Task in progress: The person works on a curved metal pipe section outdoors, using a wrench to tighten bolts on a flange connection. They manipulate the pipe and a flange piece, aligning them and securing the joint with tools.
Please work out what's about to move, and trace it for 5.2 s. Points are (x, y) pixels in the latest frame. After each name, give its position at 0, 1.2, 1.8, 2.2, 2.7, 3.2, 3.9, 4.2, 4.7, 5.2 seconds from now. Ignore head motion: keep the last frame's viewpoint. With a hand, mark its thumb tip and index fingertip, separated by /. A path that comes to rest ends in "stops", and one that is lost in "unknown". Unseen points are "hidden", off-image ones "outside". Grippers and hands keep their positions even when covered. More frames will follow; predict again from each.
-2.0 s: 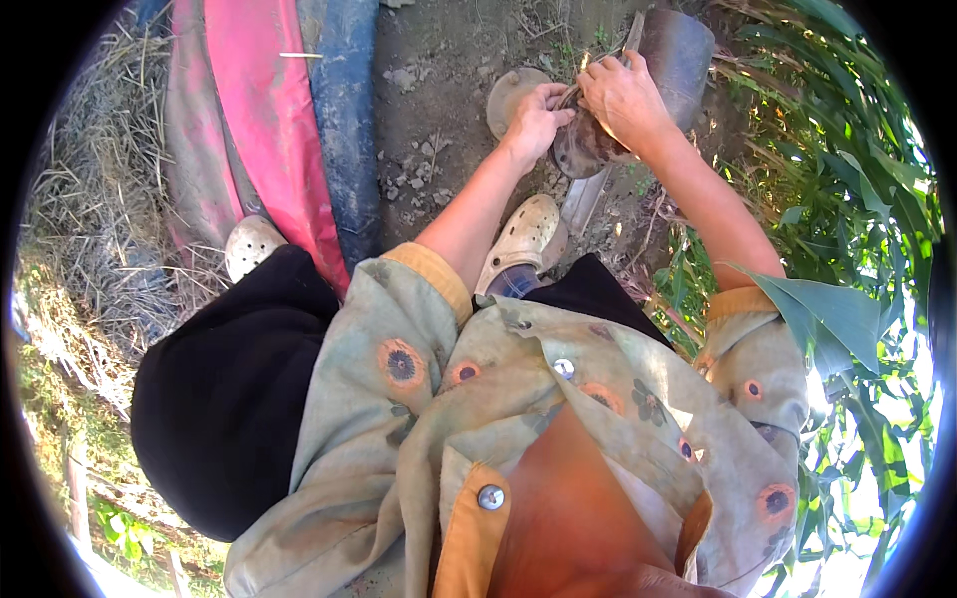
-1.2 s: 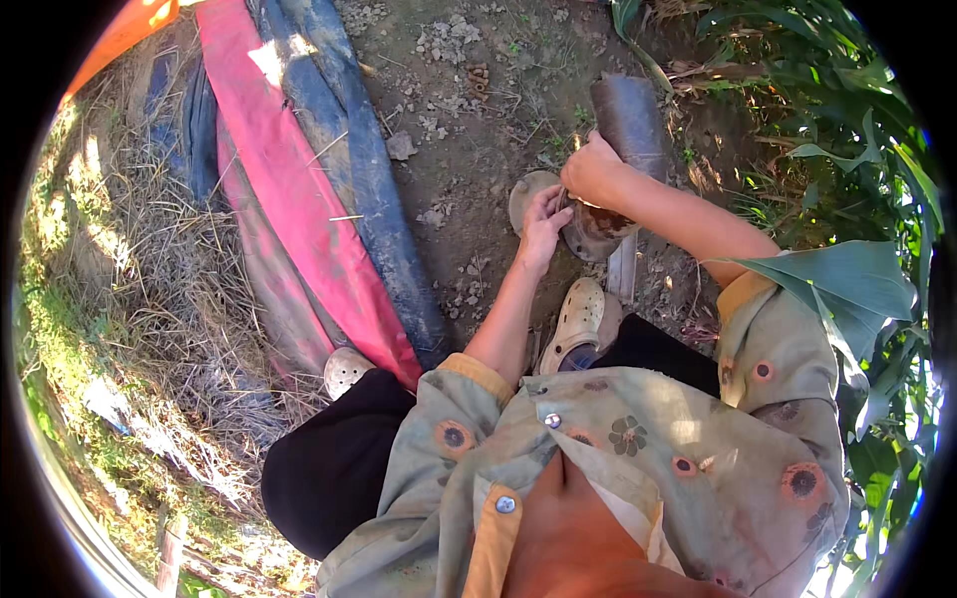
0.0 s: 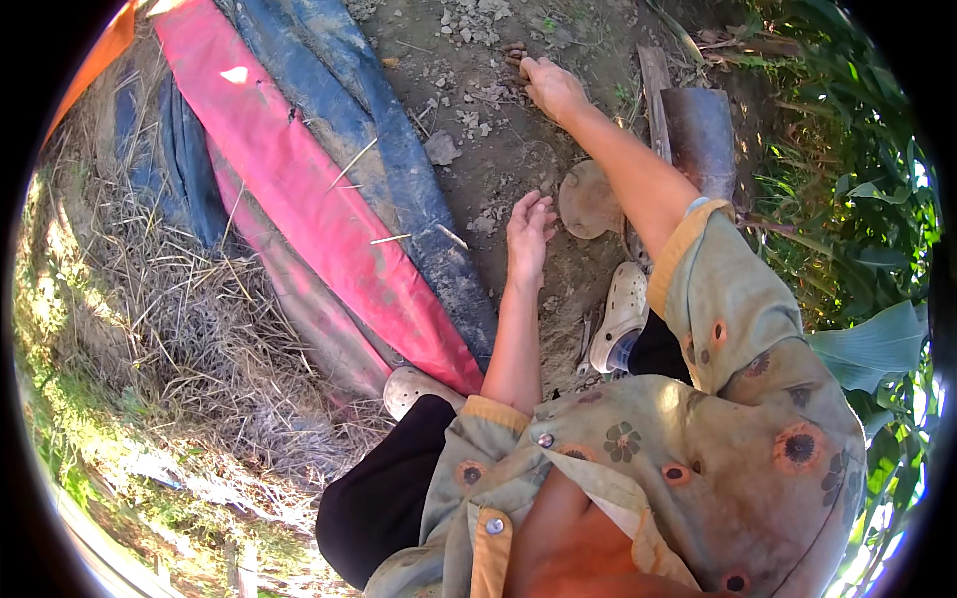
small rusty hex nut: hidden hidden hidden hidden hidden hidden (641, 226) (657, 232) (666, 234) (669, 229)
left hand: (541, 204)/(537, 192) (614, 226)/(630, 217) (617, 269)/(623, 269) (612, 299)/(611, 283) (655, 256)/(661, 245) (639, 273)/(645, 266) (659, 240)/(653, 222) (653, 242)/(654, 224) stops
right hand: (532, 86)/(528, 71) (625, 229)/(626, 247) (645, 305)/(630, 297) (661, 232)/(651, 219) (642, 225)/(633, 210) (664, 220)/(640, 215) (658, 219)/(653, 206) (669, 232)/(669, 219) (664, 243)/(674, 233) (667, 239)/(675, 224)

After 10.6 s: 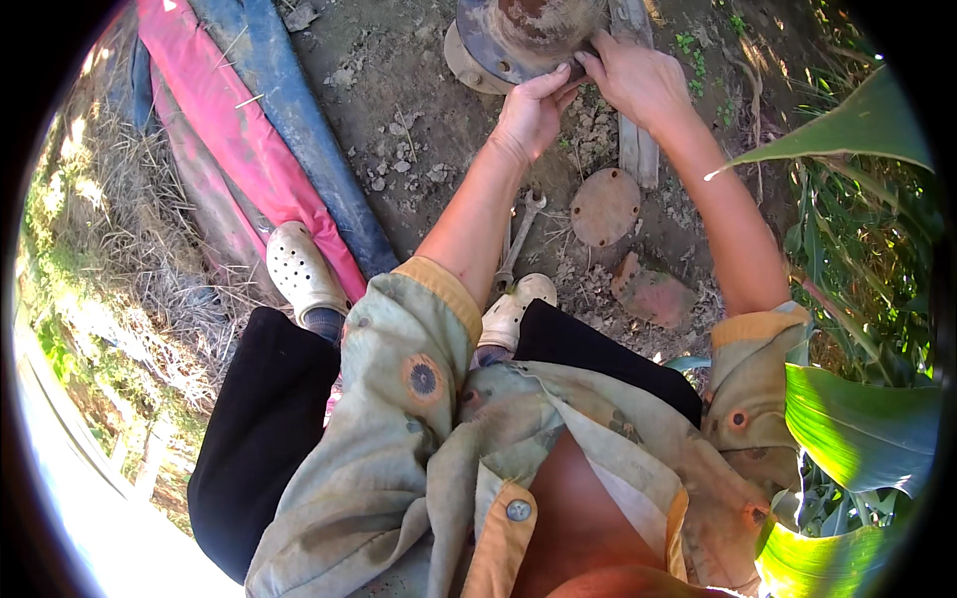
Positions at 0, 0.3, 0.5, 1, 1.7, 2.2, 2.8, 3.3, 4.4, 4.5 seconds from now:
left hand: (561, 66)/(579, 62) (561, 66)/(578, 63) (561, 66)/(577, 61) (560, 69)/(573, 60) (536, 125)/(535, 127) outside outside (397, 47)/(403, 38) (430, 68)/(439, 56) (460, 76)/(466, 73)
right hand: (586, 57)/(605, 50) (587, 61)/(606, 54) (586, 60)/(602, 48) (586, 58)/(596, 41) (572, 57)/(589, 60) (584, 72)/(601, 70) (589, 73)/(606, 75) (603, 91)/(604, 102) (477, 155)/(472, 148) (486, 161)/(480, 156)

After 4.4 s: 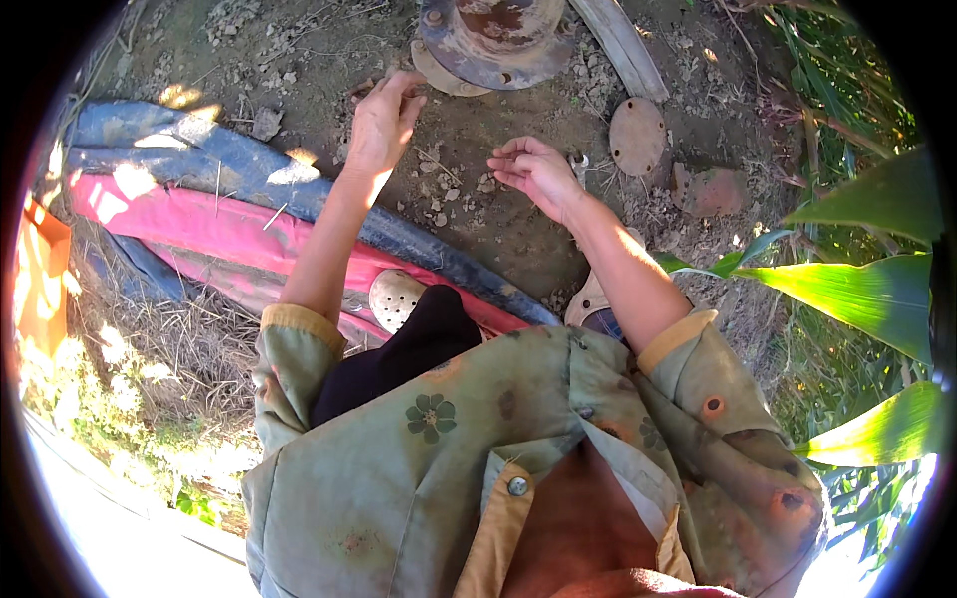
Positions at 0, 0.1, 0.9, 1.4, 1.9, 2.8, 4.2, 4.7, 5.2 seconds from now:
left hand: (419, 98)/(419, 83) (454, 94)/(455, 86) (464, 72)/(495, 75) (477, 62)/(500, 73) (476, 64)/(501, 73) (483, 65)/(503, 70) (485, 62)/(509, 71) stops
right hand: (508, 150)/(498, 146) (519, 152)/(510, 149) (532, 67)/(540, 59) (517, 86)/(525, 61) (498, 88)/(519, 64) (507, 87)/(533, 71) (519, 81)/(537, 75) (521, 80)/(531, 68) (512, 84)/(537, 73)

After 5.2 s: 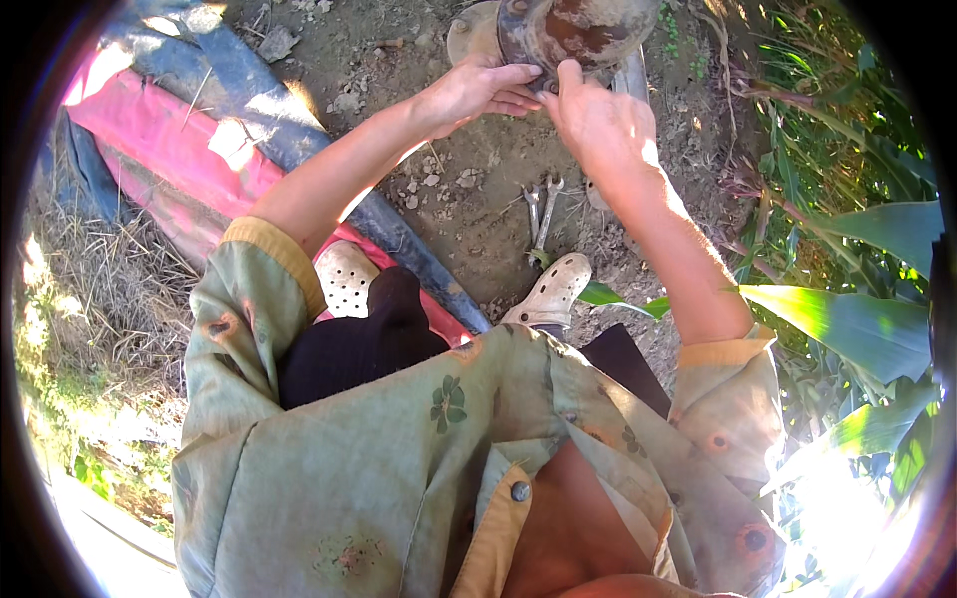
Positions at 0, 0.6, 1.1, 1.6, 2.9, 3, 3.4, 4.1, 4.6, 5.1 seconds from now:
left hand: (532, 66)/(542, 84) (533, 66)/(543, 85) (533, 68)/(543, 85) (535, 68)/(543, 85) (529, 64)/(538, 84) (531, 63)/(539, 85) (530, 64)/(537, 87) (530, 65)/(535, 96) (391, 52)/(382, 34) (378, 53)/(375, 38)
right hand: (548, 95)/(575, 94) (550, 99)/(573, 96) (551, 96)/(571, 97) (549, 99)/(572, 94) (548, 99)/(569, 98) (547, 99)/(569, 99) (543, 88)/(562, 100) (544, 88)/(564, 101) (500, 176)/(516, 179) (480, 184)/(488, 182)

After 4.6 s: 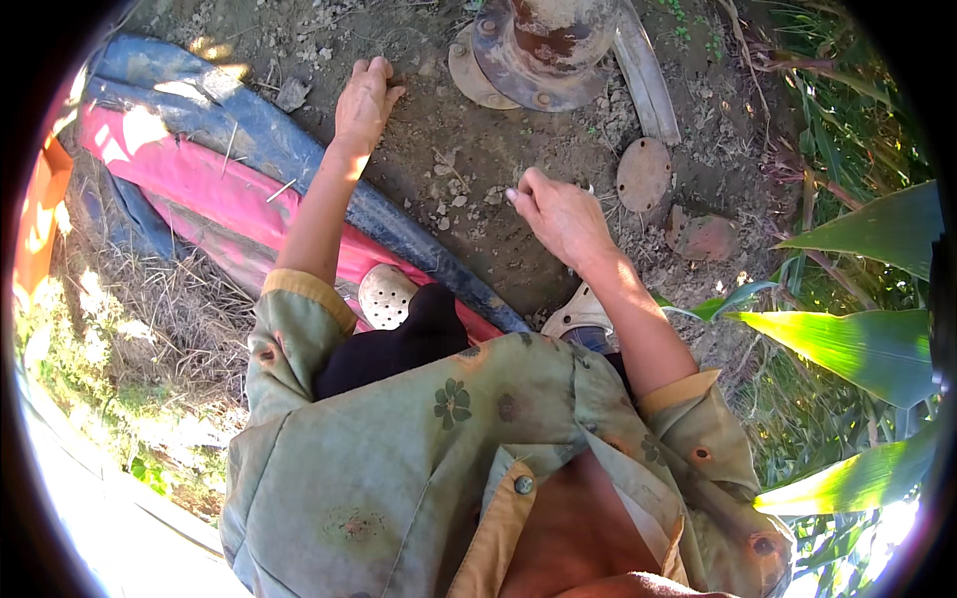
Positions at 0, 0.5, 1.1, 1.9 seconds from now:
left hand: (401, 85)/(388, 70) (390, 88)/(384, 74) (411, 107)/(405, 101) outside
right hand: (516, 193)/(535, 194) (501, 202)/(511, 199) (493, 161)/(487, 154) (621, 44)/(615, 39)

